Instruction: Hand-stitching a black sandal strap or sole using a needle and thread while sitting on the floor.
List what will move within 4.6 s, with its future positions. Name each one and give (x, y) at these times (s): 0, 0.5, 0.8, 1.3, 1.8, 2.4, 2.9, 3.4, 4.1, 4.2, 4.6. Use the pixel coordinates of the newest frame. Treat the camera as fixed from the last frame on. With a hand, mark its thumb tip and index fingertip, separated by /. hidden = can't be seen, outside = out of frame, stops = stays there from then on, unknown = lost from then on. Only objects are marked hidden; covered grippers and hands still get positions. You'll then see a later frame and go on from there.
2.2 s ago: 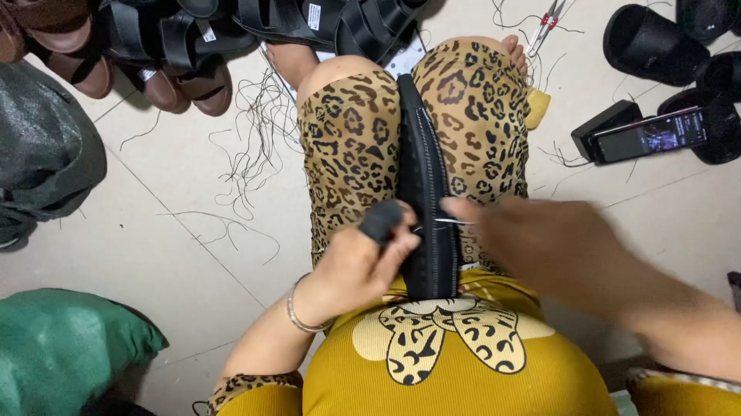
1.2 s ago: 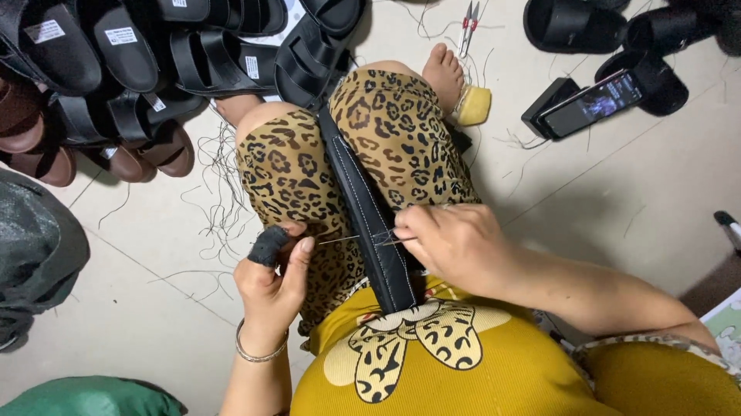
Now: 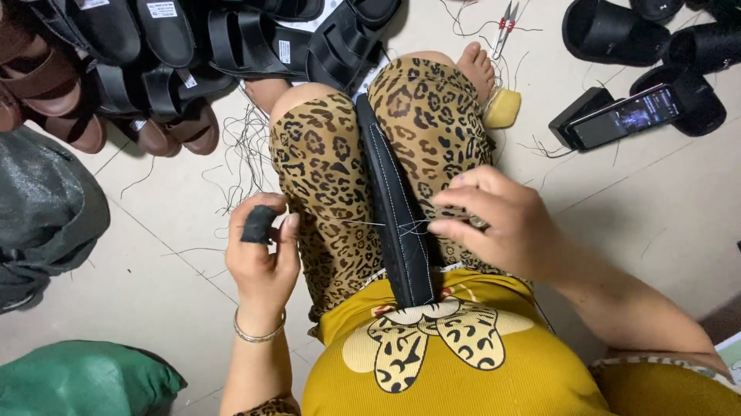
black sandal with white stitching: (396, 202) (392, 195) (394, 189) (403, 206) (398, 203) (395, 195) (390, 197) (392, 195) (398, 199) (390, 200) (379, 204)
stitching awl: (443, 229) (464, 226) (459, 226) (470, 226) (480, 226) (459, 217) (441, 209) (425, 213) (406, 219) (511, 196) (497, 226)
stitching thread: (359, 223) (367, 223) (372, 223) (381, 224) (411, 228) (409, 218) (373, 225) (372, 224) (371, 222) (370, 222) (361, 219)
left hand: (290, 212)/(281, 205) (398, 248)/(400, 271) (425, 279)/(400, 285) (361, 243)/(354, 208) (303, 255)/(340, 236) (198, 140)/(228, 160) (392, 251)/(365, 169) (403, 242)/(360, 168) (365, 230)/(369, 214) (336, 231)/(323, 206) (329, 223)/(327, 202)
right hand: (438, 221)/(434, 200) (423, 242)/(414, 232) (424, 245)/(413, 244) (482, 152)/(474, 153) (443, 229)/(425, 192) (487, 150)/(485, 183) (462, 225)/(417, 210) (426, 213)/(432, 221) (473, 233)/(418, 201) (527, 201)/(495, 160) (465, 240)/(489, 263)

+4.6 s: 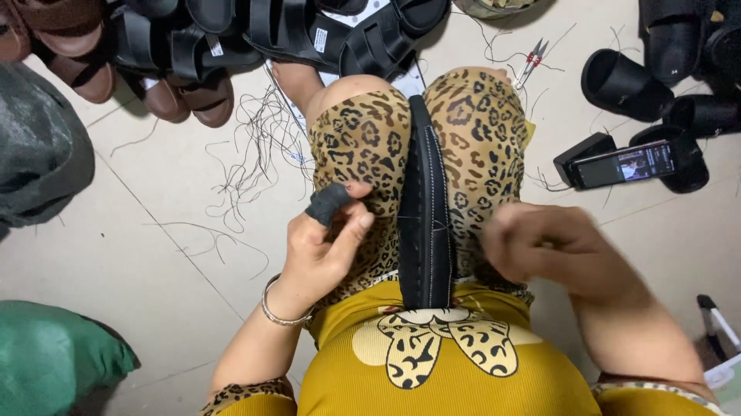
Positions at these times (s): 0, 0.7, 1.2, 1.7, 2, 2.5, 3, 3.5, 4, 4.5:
stitching awl: (544, 244) (467, 248) outside hidden hidden hidden (489, 216) (452, 209) (458, 213) (505, 252)
stitching thread: (405, 217) (402, 222) (408, 219) (440, 230) (410, 242) (405, 215) (410, 221) (411, 221) (443, 214) (394, 212)
left hand: (367, 216)/(368, 194) (375, 226)/(374, 209) (260, 205)/(263, 189) (410, 246)/(394, 195) (404, 267)/(377, 293) (374, 221)/(356, 174) (428, 249)/(413, 162) (412, 225)/(397, 195) (405, 225)/(407, 201) (350, 210)/(341, 182)
right hand: (512, 253)/(529, 278) (478, 227)/(468, 223) outside (470, 246)/(470, 254) (509, 181)/(494, 231) (493, 230)/(465, 194) (487, 244)/(448, 212) (447, 220)/(442, 194) (519, 237)/(479, 213) (469, 267)/(473, 274)

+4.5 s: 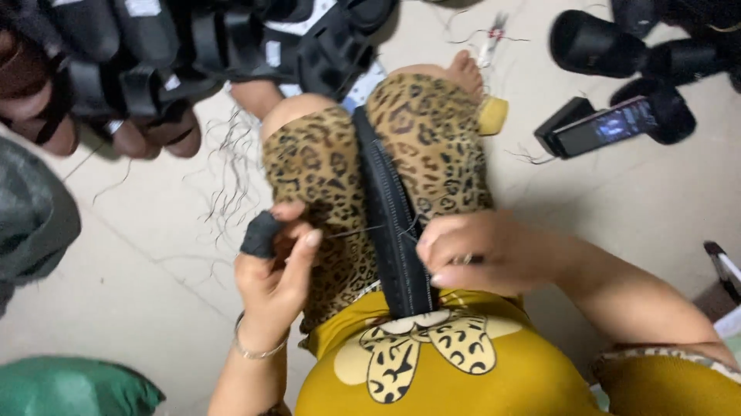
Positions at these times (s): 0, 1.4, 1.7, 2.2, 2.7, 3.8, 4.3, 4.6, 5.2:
black sandal with white stitching: (391, 214) (398, 215) (399, 220) (404, 240) (395, 224) (385, 208) (383, 214) (387, 202) (391, 207)
stitching awl: (468, 258) hidden hidden hidden hidden (447, 235) (419, 236) (417, 240) (575, 160)
stitching thread: (353, 231) (402, 230) (410, 216) (411, 263) hidden hidden (370, 245) (371, 243) (374, 240)
left hand: (311, 235)/(297, 208) (378, 258)/(350, 288) (347, 286)/(365, 255) (420, 323)/(385, 254) (401, 326)/(376, 258) (398, 255)/(373, 175) (358, 287)/(367, 257) (391, 263)/(393, 238) (426, 319)/(406, 321)
right hand: (432, 279)/(441, 284) (454, 200)/(450, 240) (476, 176)/(459, 167) (392, 273)/(411, 192) (418, 268)/(420, 220) (461, 247)/(421, 233) (409, 248)/(401, 208) (422, 249)/(405, 212) (451, 274)/(430, 280)

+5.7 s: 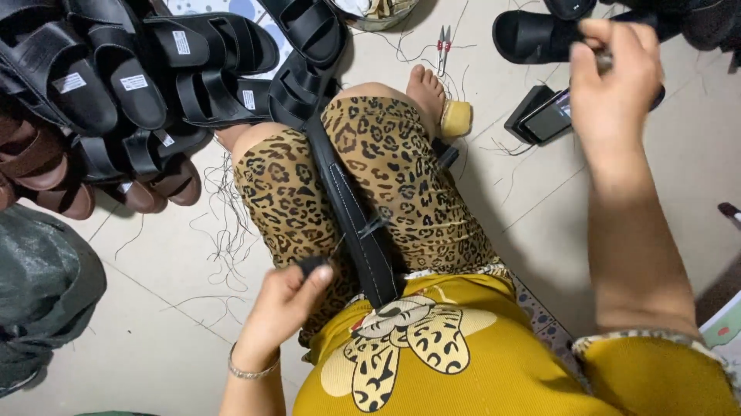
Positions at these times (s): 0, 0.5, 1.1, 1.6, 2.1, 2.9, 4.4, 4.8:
black sandal with white stitching: (353, 214) (328, 204) (330, 207) (336, 205) (337, 207) (333, 209) (351, 214) (349, 214)
stitching awl: (601, 58) hidden hidden (414, 212) (369, 217) (442, 204) hidden (617, 57)
stitching thread: (340, 243) (313, 218) (316, 227) (330, 233) (328, 233) (324, 231) (330, 234) (336, 228)
left hand: (330, 275)/(314, 302) (213, 168)/(231, 137) (282, 226)/(253, 181) (355, 247)/(313, 171) (350, 250)/(307, 187) (259, 240)/(249, 224) (315, 248)/(311, 234) (252, 258)/(253, 246)
right hand: (589, 49)/(584, 26) (404, 255)/(399, 261) (418, 231)/(389, 190) (422, 232)/(380, 219) (365, 231)/(358, 207) (417, 214)/(401, 218) (401, 184)/(402, 206) (605, 34)/(604, 21)

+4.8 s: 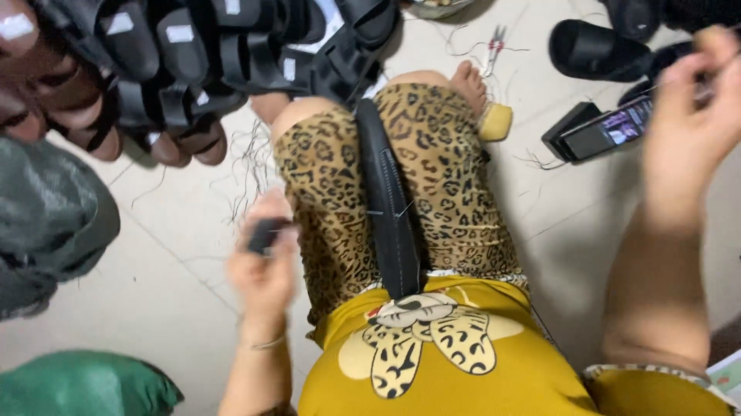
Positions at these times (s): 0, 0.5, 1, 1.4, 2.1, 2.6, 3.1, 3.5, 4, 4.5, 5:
black sandal with white stitching: (390, 201) (385, 200) (385, 190) (379, 188) (380, 185) (372, 186) (375, 186) (389, 191) (394, 197) (393, 209) (391, 210)
stitching awl: (702, 83) (468, 238) (568, 105) (448, 199) (403, 207) (417, 201) (534, 211) (468, 204) (420, 213) (405, 207) hidden
stitching thread: (375, 213) (405, 226) (368, 211) (368, 211) (360, 215) (352, 219) (354, 211) (353, 200) (365, 195) stops
left hand: (287, 229)/(289, 217) (382, 241)/(357, 236) (275, 243)/(304, 227) (385, 232)/(362, 146) (396, 224)/(368, 150) (318, 239)/(326, 239) (312, 211)/(305, 197) (293, 206)/(280, 182) (335, 214)/(333, 198) (335, 217)/(329, 190) (229, 194)/(222, 189)
right hand: (694, 57)/(696, 43) (430, 244)/(416, 242) (545, 104)/(567, 53) (447, 216)/(411, 201) (434, 216)/(419, 202) (412, 215)/(410, 184) (518, 239)/(490, 193) (432, 218)/(426, 225) (432, 204)/(420, 186) (412, 206)/(414, 199) (542, 126)/(540, 149)

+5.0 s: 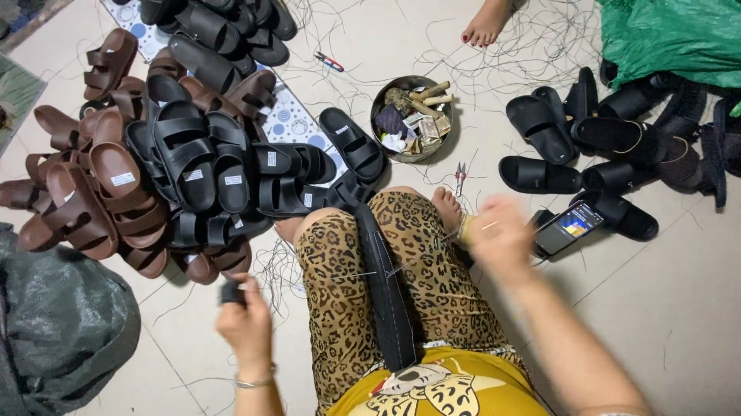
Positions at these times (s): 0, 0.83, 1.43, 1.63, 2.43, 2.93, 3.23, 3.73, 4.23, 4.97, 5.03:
black sandal with white stitching: (384, 287) (379, 274) (372, 262) (369, 259) (370, 261) (376, 263) (368, 261) (382, 266) (378, 268) (384, 284) (383, 284)
stitching awl: hidden hidden (482, 210) (417, 262) (395, 262) (420, 268) (425, 259) (403, 281) (442, 248) (406, 280) hidden
stitching thread: (365, 274) (391, 279) (360, 268) (356, 265) (376, 263) (388, 262) (353, 259) (360, 263) (353, 263) (360, 270) (356, 271)
left hand: (258, 283)/(253, 280) (374, 291)/(361, 281) (261, 267)/(256, 256) (361, 276)/(348, 230) (367, 275)/(352, 247) (364, 272)/(363, 260) (338, 267)/(327, 243) (344, 282)/(338, 263) (318, 279)/(313, 262) (331, 281)/(333, 267) (330, 279)/(331, 266)
right hand: (483, 216)/(486, 231) (414, 293)/(399, 289) (475, 215)/(469, 195) (425, 277)/(397, 262) (391, 275)/(386, 252) (460, 268)/(426, 257) (411, 276)/(398, 270) (412, 264)/(407, 263) (417, 244)/(409, 244) (419, 266)/(401, 264) (406, 276)/(402, 277)

